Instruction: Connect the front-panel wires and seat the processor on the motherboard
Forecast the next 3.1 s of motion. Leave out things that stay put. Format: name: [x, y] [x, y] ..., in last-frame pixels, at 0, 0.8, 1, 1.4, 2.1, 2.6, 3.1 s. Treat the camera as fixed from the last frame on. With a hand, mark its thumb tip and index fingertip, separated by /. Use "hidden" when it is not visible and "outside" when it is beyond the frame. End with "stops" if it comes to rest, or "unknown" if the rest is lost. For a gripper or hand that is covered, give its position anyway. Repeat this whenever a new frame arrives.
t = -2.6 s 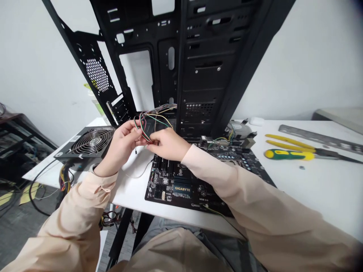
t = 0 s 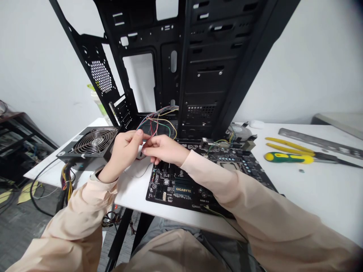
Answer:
left hand: [143, 131]/[150, 143] [153, 154]/[152, 164] [147, 148]/[150, 156] [145, 144]/[148, 152] [141, 160]/[143, 158] [149, 154]/[144, 158] [134, 150]/[132, 152]
right hand: [140, 152]/[143, 153] [158, 154]/[156, 150] [157, 157]/[155, 155] [156, 159]/[154, 158] stops

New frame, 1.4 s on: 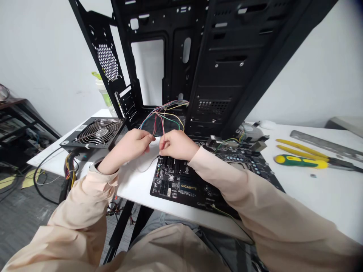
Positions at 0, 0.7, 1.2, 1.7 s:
left hand: [151, 137]/[154, 146] [145, 154]/[147, 152] [155, 148]/[149, 152] [140, 143]/[138, 145]

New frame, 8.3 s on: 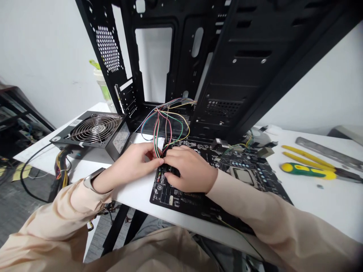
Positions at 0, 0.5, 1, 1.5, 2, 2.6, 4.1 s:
left hand: [162, 160]/[161, 160] [153, 163]/[160, 169] [150, 164]/[157, 171] [150, 168]/[156, 168] [152, 161]/[148, 163] [148, 165]/[148, 164] [149, 176]/[148, 182]

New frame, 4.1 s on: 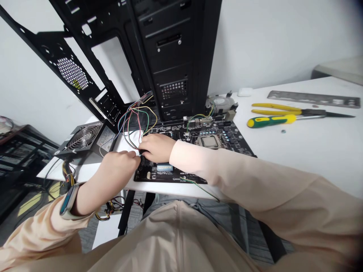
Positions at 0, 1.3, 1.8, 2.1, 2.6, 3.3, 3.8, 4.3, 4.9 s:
left hand: [127, 162]/[131, 167] [133, 165]/[137, 168] [135, 159]/[135, 160] [136, 161]/[135, 164] [137, 161]/[137, 164] [135, 161]/[134, 161] [116, 151]/[109, 149] [133, 156]/[134, 149] [133, 161]/[134, 151]

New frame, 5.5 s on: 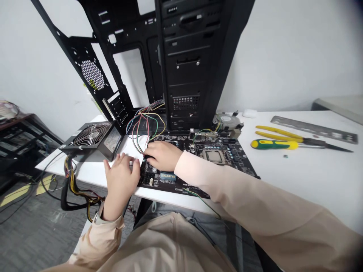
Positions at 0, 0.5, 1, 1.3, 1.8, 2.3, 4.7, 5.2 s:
right hand: [147, 158]/[145, 157] [147, 157]/[145, 155] [194, 107]/[186, 100] [227, 127]/[222, 124] [216, 144]/[215, 150] [213, 141]/[215, 145] [211, 164]/[204, 172] [207, 166]/[207, 169]

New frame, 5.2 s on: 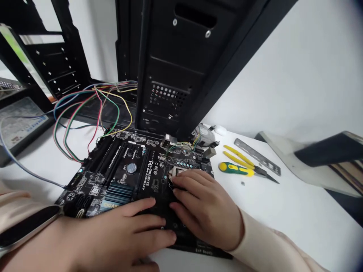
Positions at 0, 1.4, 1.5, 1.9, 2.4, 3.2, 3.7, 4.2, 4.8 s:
metal CPU socket retention plate with lever: [179, 177] [180, 178] [180, 179] [180, 179] [185, 178] [202, 179] [216, 182] [212, 182] [193, 175]
left hand: outside/[156, 269] outside/[148, 269] outside/[145, 270] outside/[146, 269] outside outside outside/[152, 268] outside/[151, 267] [170, 229]/[178, 204]
right hand: [174, 198]/[172, 198] [179, 205]/[171, 200] [180, 205]/[170, 200] [179, 208]/[172, 202] [223, 184]/[201, 167] [204, 194]/[190, 158] [223, 171]/[210, 171] [208, 165]/[217, 177] [194, 174]/[185, 162]

